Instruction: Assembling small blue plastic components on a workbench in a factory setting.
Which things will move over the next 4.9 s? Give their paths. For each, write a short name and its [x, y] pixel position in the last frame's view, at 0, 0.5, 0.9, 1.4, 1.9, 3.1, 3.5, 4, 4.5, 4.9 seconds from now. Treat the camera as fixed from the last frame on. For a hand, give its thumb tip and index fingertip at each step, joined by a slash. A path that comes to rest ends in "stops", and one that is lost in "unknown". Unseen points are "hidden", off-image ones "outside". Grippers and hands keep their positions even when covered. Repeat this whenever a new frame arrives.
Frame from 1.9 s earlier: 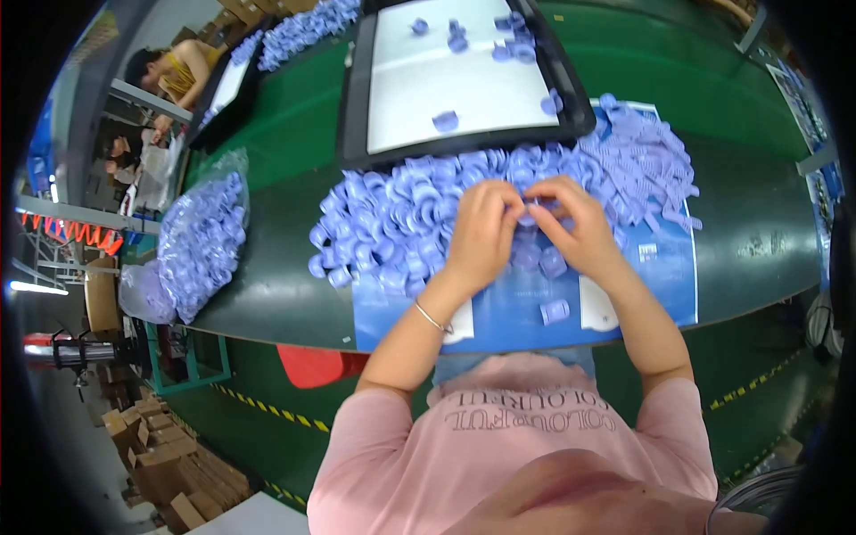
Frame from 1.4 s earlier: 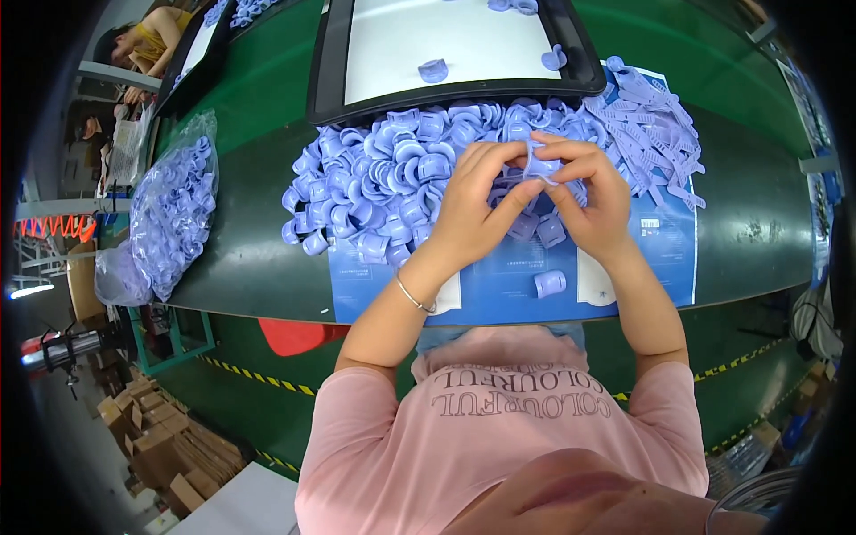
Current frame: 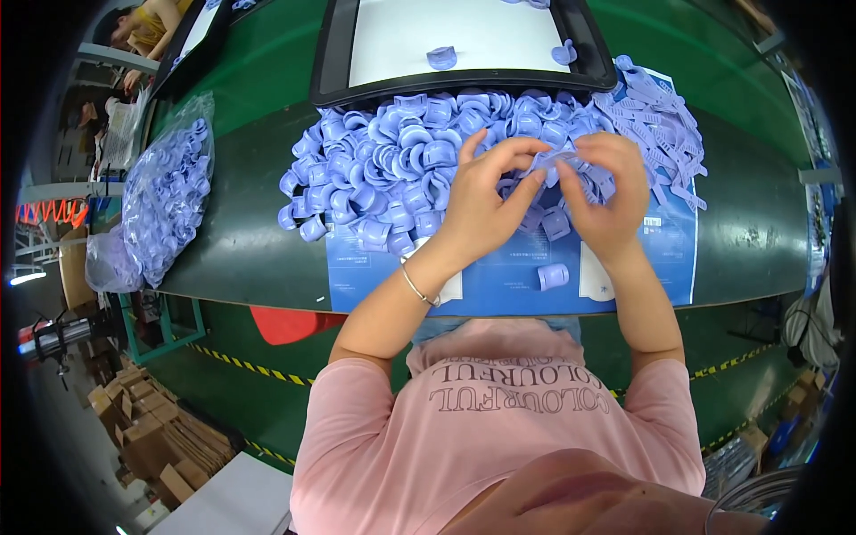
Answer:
curved blue plastic shell: [546, 167] [534, 153] [538, 154] [536, 160] [556, 189] [551, 179] [546, 169] [543, 164] [536, 167] [547, 173]
slotted blue plastic strap: [568, 155] [547, 152] [548, 149] [536, 192] [565, 158] [555, 163] [552, 159] [547, 156] [540, 162] [554, 161]
left hand: [542, 178]/[545, 153] [531, 171]/[531, 142] [532, 172]/[532, 146] [540, 171]/[536, 141] [550, 196]/[558, 180] [547, 185]/[538, 130] [537, 187]/[541, 155] [540, 173]/[539, 131] [540, 176]/[522, 114] [542, 183]/[557, 144]
right hand: [560, 162]/[574, 156] [552, 172]/[554, 162] [555, 164]/[558, 158] [560, 162]/[561, 150] [569, 152]/[570, 146] [555, 162]/[561, 158] [555, 156]/[561, 153] [555, 157]/[556, 156] [552, 162]/[549, 158] [559, 165]/[560, 155]

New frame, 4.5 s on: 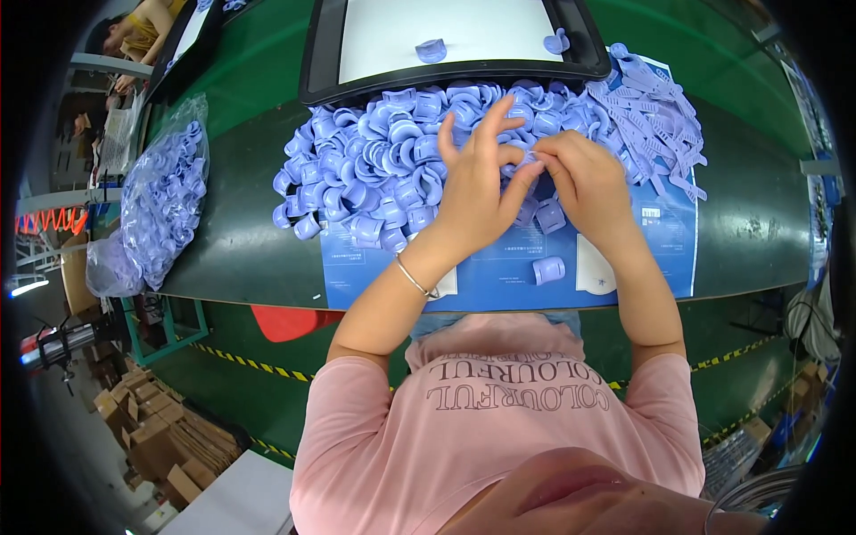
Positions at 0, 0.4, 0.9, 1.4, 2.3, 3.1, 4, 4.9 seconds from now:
curved blue plastic shell: [530, 159] [541, 165] [532, 157] [688, 255] hidden hidden hidden hidden
slotted blue plastic strap: [534, 154] [547, 153] [530, 142] [687, 231] hidden hidden hidden hidden
curved blue plastic shell: hidden hidden hidden hidden [517, 171] [514, 152] [510, 133] [518, 143]
slotted blue plastic strap: hidden hidden hidden hidden [559, 144] [548, 146] [563, 154] [534, 157]
left hand: [534, 168]/[513, 106] [536, 176]/[550, 135] [524, 152]/[502, 86] [530, 161]/[524, 112] [520, 184]/[521, 162] [522, 160]/[517, 146] [506, 142]/[501, 123] [523, 156]/[520, 137]
right hand: [546, 154]/[543, 150] [554, 157]/[554, 147] [524, 181]/[527, 126] [588, 219]/[663, 170] [564, 153]/[570, 145] [551, 113]/[534, 116] [562, 116]/[530, 128] [539, 146]/[532, 159]

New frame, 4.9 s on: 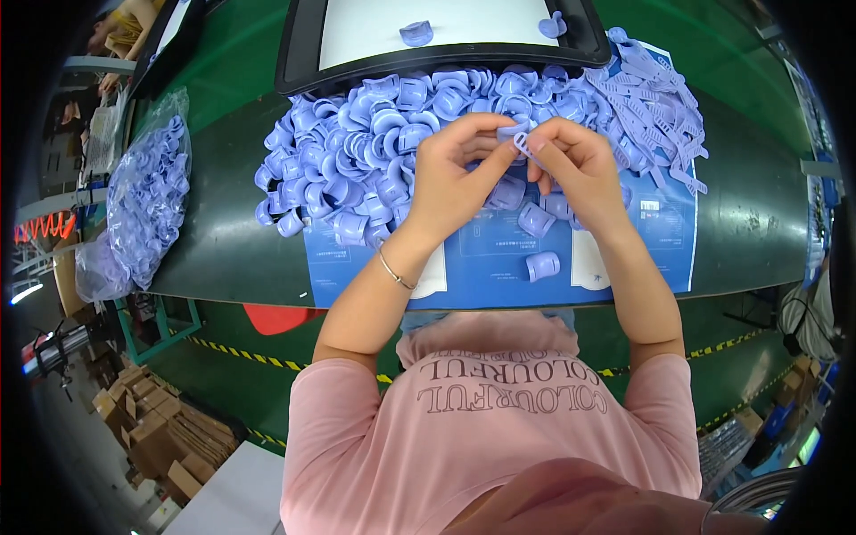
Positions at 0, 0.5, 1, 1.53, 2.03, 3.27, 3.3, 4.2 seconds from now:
curved blue plastic shell: [510, 134] [520, 136] [521, 134] [511, 138] [532, 146] [515, 128] stops
slotted blue plastic strap: [527, 148] [535, 144] [526, 132] [545, 140] [553, 122] [525, 129] stops
left hand: [515, 148]/[513, 127] [520, 149]/[519, 131] [516, 143]/[508, 137] [527, 149]/[515, 114] [528, 159]/[535, 125] [514, 146]/[516, 111] stops
right hand: [532, 137]/[525, 150] [536, 133]/[528, 145] [526, 140]/[522, 119] [531, 147]/[533, 137] [544, 129]/[552, 119] [531, 144]/[527, 135] [532, 143]/[526, 134] [533, 140]/[525, 128]

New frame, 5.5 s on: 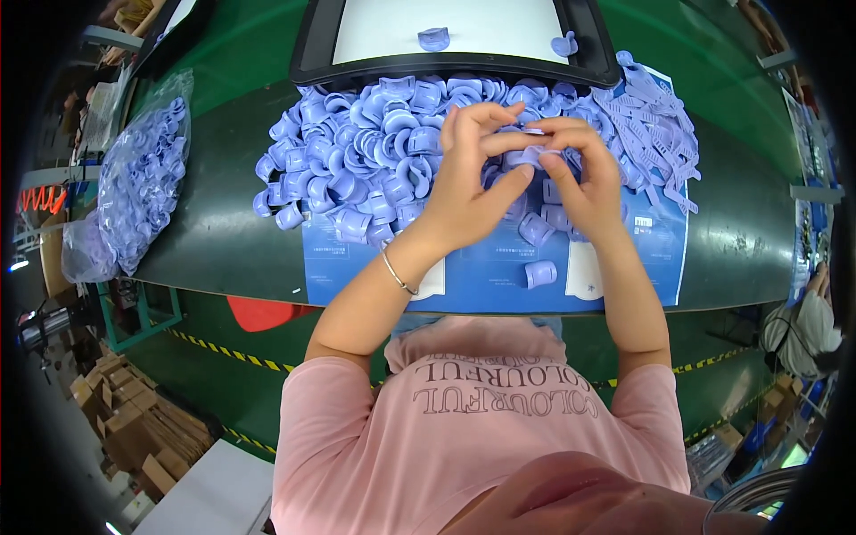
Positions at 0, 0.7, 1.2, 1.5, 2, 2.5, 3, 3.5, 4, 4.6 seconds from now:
curved blue plastic shell: [526, 158] [533, 158] [525, 157] [532, 157] [540, 165] [543, 173] [559, 168] [552, 169] [549, 173] [535, 167]
slotted blue plastic strap: [536, 134] [537, 148] [536, 150] [539, 147] [548, 149] [557, 158] [568, 155] [565, 172] [558, 165] [534, 152]
left hand: [528, 162]/[530, 129] [528, 159]/[533, 119] [530, 172]/[535, 115] [528, 172]/[538, 119] [530, 168]/[519, 101] [533, 170]/[531, 108] [545, 179]/[532, 109] [533, 162]/[514, 98] [535, 171]/[519, 98] [533, 180]/[527, 102]
right hand: [542, 152]/[547, 145] [546, 162]/[550, 157] [537, 155]/[549, 151] [537, 154]/[549, 151] [548, 150]/[546, 145] [552, 156]/[556, 151] [565, 154]/[569, 150] [570, 172]/[571, 166] [560, 164]/[565, 159] [541, 151]/[549, 147]

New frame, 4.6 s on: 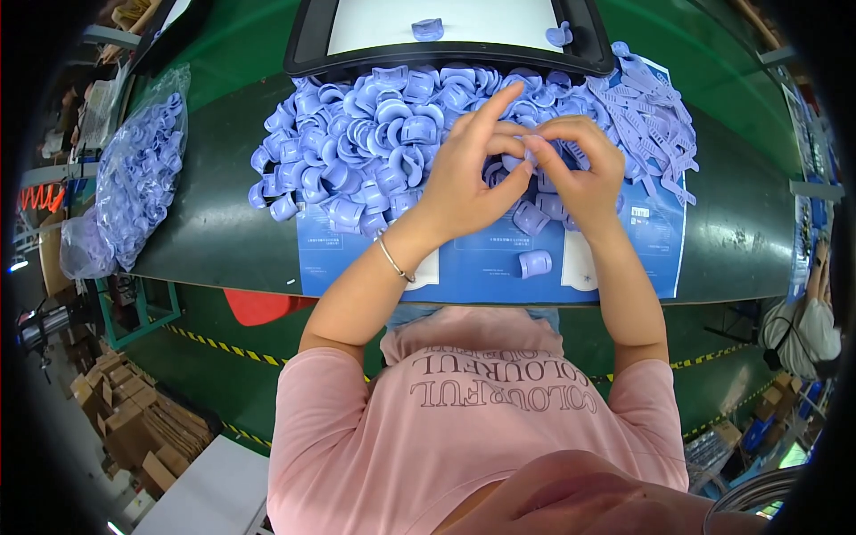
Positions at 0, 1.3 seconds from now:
left hand: [526, 169]/[519, 90] [519, 148]/[539, 88]

